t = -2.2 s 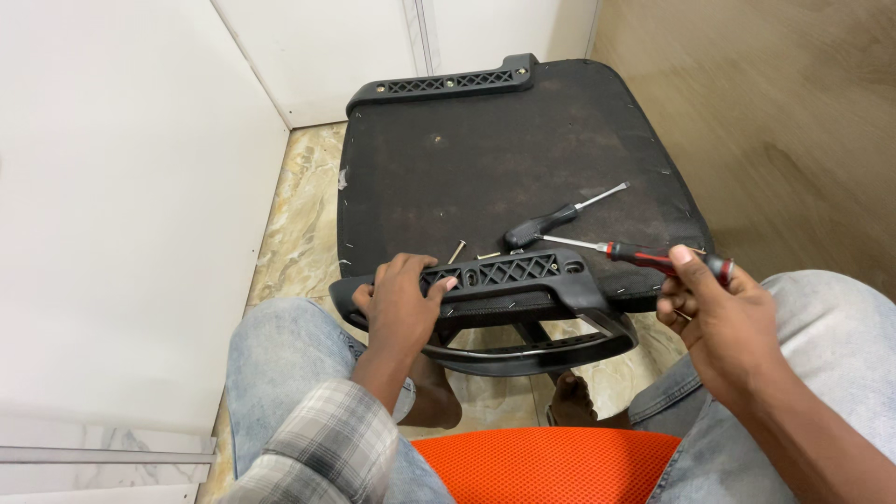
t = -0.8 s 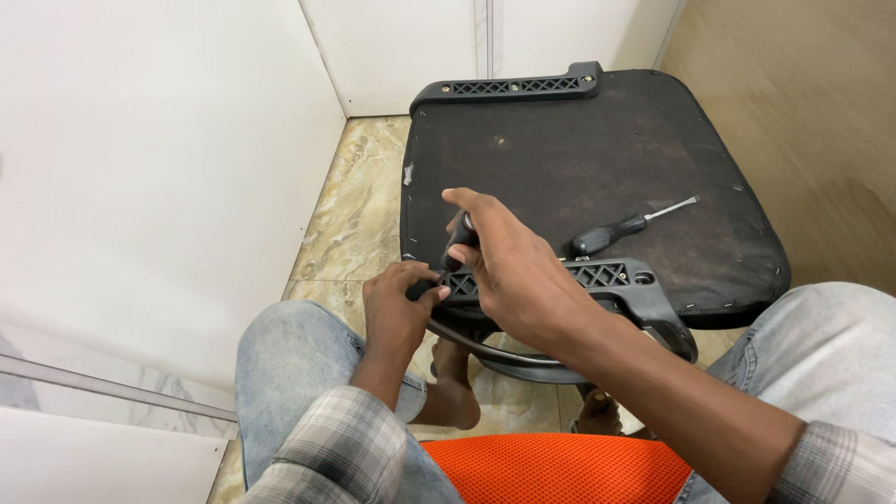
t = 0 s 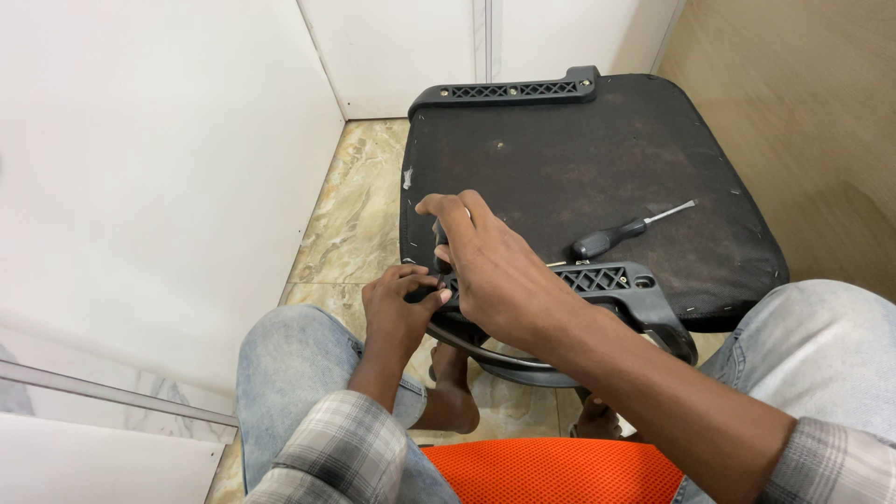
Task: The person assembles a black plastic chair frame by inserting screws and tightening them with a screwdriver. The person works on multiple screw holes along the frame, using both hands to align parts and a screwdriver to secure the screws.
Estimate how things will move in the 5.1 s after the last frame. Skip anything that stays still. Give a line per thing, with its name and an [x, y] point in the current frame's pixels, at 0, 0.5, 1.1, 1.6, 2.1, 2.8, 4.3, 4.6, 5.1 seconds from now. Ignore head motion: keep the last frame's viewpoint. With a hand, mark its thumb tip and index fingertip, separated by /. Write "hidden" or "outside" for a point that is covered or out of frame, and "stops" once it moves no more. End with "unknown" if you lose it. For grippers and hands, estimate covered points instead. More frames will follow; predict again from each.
red and black screwdriver: [444, 246] [449, 245] [445, 247] [430, 238] [425, 244] [427, 252] [416, 243] [423, 248] [415, 256]
left hand: [446, 298]/[436, 286] [450, 302]/[434, 286] [451, 300]/[437, 288] [444, 303]/[437, 291] [447, 310]/[436, 293] [439, 295]/[434, 283] [441, 292]/[440, 279] [441, 289]/[441, 277] [462, 271]/[442, 243]
right hand: [454, 268]/[428, 210] [453, 246]/[435, 202] [447, 256]/[428, 210] [418, 251]/[415, 197] [419, 240]/[400, 206] [396, 271]/[388, 232] [399, 258]/[396, 230] [391, 263]/[386, 219] [401, 258]/[383, 222]

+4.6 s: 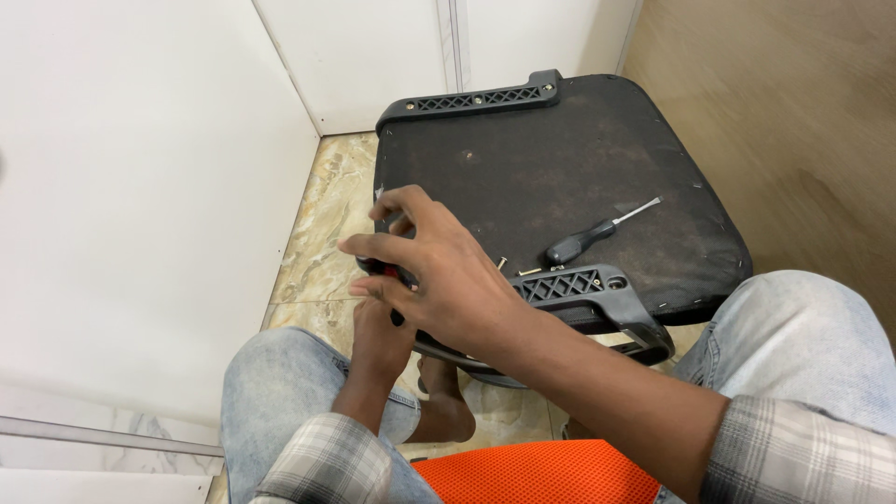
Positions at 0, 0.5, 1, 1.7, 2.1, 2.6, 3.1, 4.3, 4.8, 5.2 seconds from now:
red and black screwdriver: [385, 270] [379, 278] [375, 285] [382, 281] [373, 272] [375, 288] [373, 275] [389, 258] [397, 253] [397, 255]
left hand: [418, 305]/[417, 292] [435, 286]/[414, 259] [439, 280]/[407, 233] [430, 286]/[411, 254] [427, 287]/[423, 275] [439, 281]/[404, 234] [434, 287]/[420, 262] [410, 278]/[405, 246] [405, 271]/[396, 238] [404, 275]/[397, 236]
right hand: [353, 288]/[345, 244] [364, 282]/[344, 247] [348, 297]/[344, 260] [362, 284]/[346, 257] [367, 274]/[343, 237] [351, 301]/[343, 265] [365, 280]/[341, 249] [387, 253]/[366, 228] [378, 268]/[365, 237] [382, 276]/[372, 238]

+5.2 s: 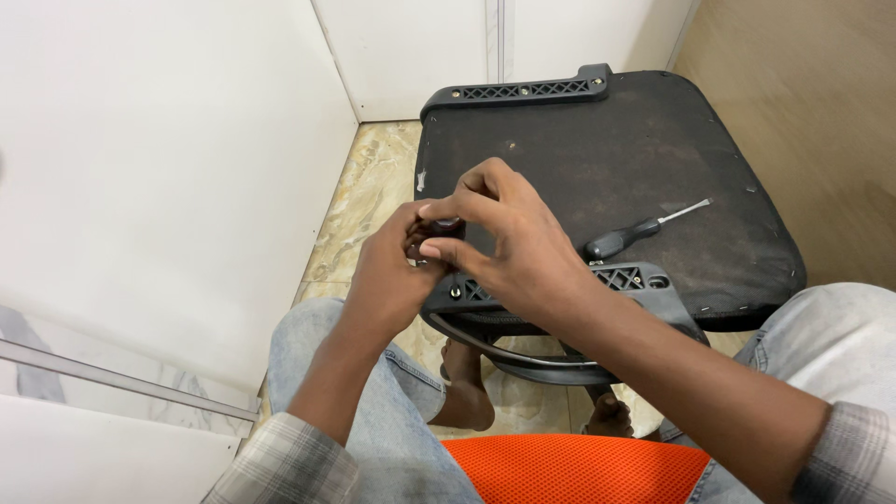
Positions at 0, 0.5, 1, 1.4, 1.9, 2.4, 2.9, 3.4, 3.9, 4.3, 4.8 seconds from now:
red and black screwdriver: [445, 232] [447, 238] [447, 231] [436, 237] [432, 250] [438, 243] [456, 237] [447, 241] [462, 242] stops
black plastic armrest: [609, 283] [609, 283] [609, 283] [609, 283] [609, 283] [585, 278] [610, 276] stops
left hand: [449, 253]/[444, 214] [454, 261]/[444, 225] [450, 254]/[458, 221] [451, 255]/[453, 228] [450, 267]/[435, 246] [449, 296]/[442, 277] [442, 280]/[443, 255] [449, 257]/[456, 226] [464, 266]/[464, 233] [464, 267]/[456, 236] [474, 270]/[469, 224]
right hand: [432, 250]/[426, 212] [444, 246]/[435, 219] [449, 239]/[441, 192] [437, 238]/[426, 211] [412, 261]/[424, 227] [437, 247]/[419, 212] [458, 227]/[436, 191] [450, 246]/[438, 214] [453, 257]/[446, 208] [450, 259]/[443, 217] [458, 240]/[451, 199]

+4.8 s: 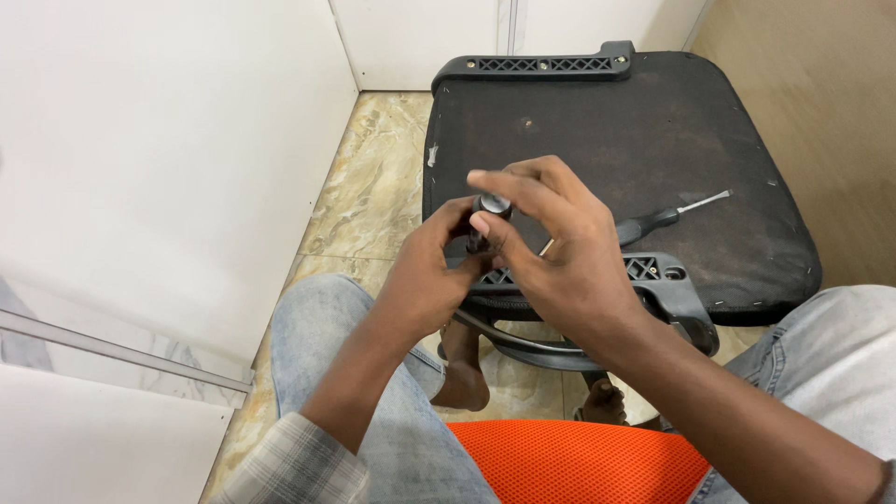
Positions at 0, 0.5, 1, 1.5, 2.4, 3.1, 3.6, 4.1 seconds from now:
left hand: [490, 255]/[486, 208] [484, 245]/[484, 203] [488, 242]/[480, 208] [487, 234]/[480, 191] [493, 242]/[487, 198] [501, 249]/[490, 210] [487, 247]/[488, 197] [485, 240]/[486, 197]
right hand: [478, 224]/[473, 180] [485, 226]/[476, 181] [479, 238]/[472, 186] [495, 231]/[470, 169] [479, 241]/[458, 184] [486, 238]/[478, 198] [486, 236]/[476, 175] [489, 224]/[470, 175]

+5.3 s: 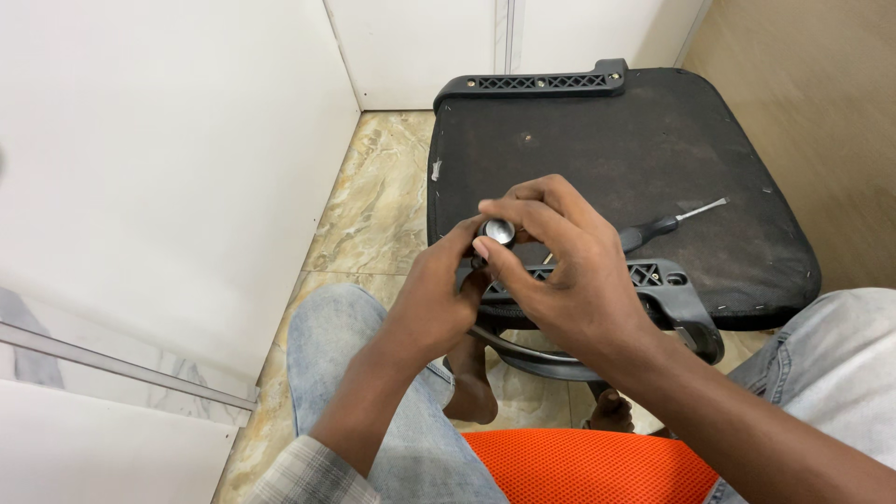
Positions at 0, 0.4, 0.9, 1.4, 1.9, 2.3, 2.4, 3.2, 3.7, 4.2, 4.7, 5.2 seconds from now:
red and black screwdriver: [491, 242] [491, 240] [475, 240] [472, 239] [495, 229] [513, 226] [521, 226] [513, 256] [533, 242] [534, 238] [539, 237] [519, 248]
left hand: [493, 268]/[500, 218] [488, 266]/[495, 219] [489, 262]/[480, 229] [487, 264]/[486, 227] [527, 233]/[521, 194] [539, 235]/[544, 184] [543, 238]/[546, 183] [532, 267]/[529, 245] [523, 269]/[530, 237] [520, 266]/[528, 241] [536, 271]/[552, 233] [527, 283]/[543, 246]
right hand: [480, 250]/[482, 209] [477, 248]/[477, 209] [464, 251]/[457, 209] [466, 253]/[463, 209] [498, 237]/[481, 200] [520, 235]/[503, 197] [531, 236]/[511, 198] [526, 254]/[521, 225] [527, 259]/[530, 217] [530, 248]/[542, 186] [536, 248]/[549, 197] [510, 267]/[519, 228]

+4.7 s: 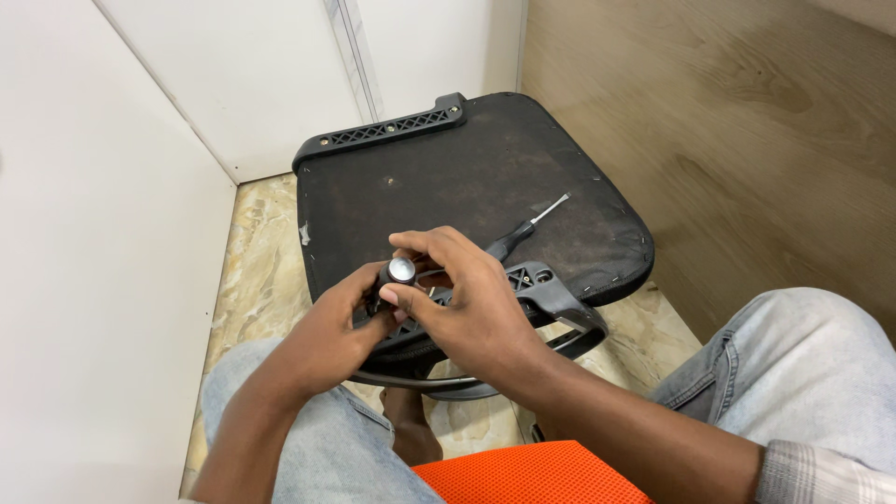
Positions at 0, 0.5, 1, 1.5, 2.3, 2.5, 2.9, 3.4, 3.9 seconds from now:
red and black screwdriver: [395, 280] [380, 294] [373, 288] [405, 281] [542, 306] [545, 326] [600, 373] hidden hidden
black plastic armrest: [521, 286] [521, 286] [521, 286] [521, 286] [455, 304] stops
left hand: [405, 311]/[415, 270] [401, 324]/[411, 284] [385, 312]/[372, 291] [375, 325]/[378, 283] [375, 331]/[352, 337] [372, 342]/[376, 317] [365, 323]/[351, 329] [363, 334]/[348, 337] [366, 321]/[350, 328]
right hand: [384, 294]/[388, 243] [366, 318]/[368, 279] [361, 313]/[341, 265] [414, 275]/[403, 228] [521, 228]/[515, 225] [506, 249]/[502, 246] [487, 302]/[484, 263] [489, 342]/[491, 293] [490, 347]/[492, 292]

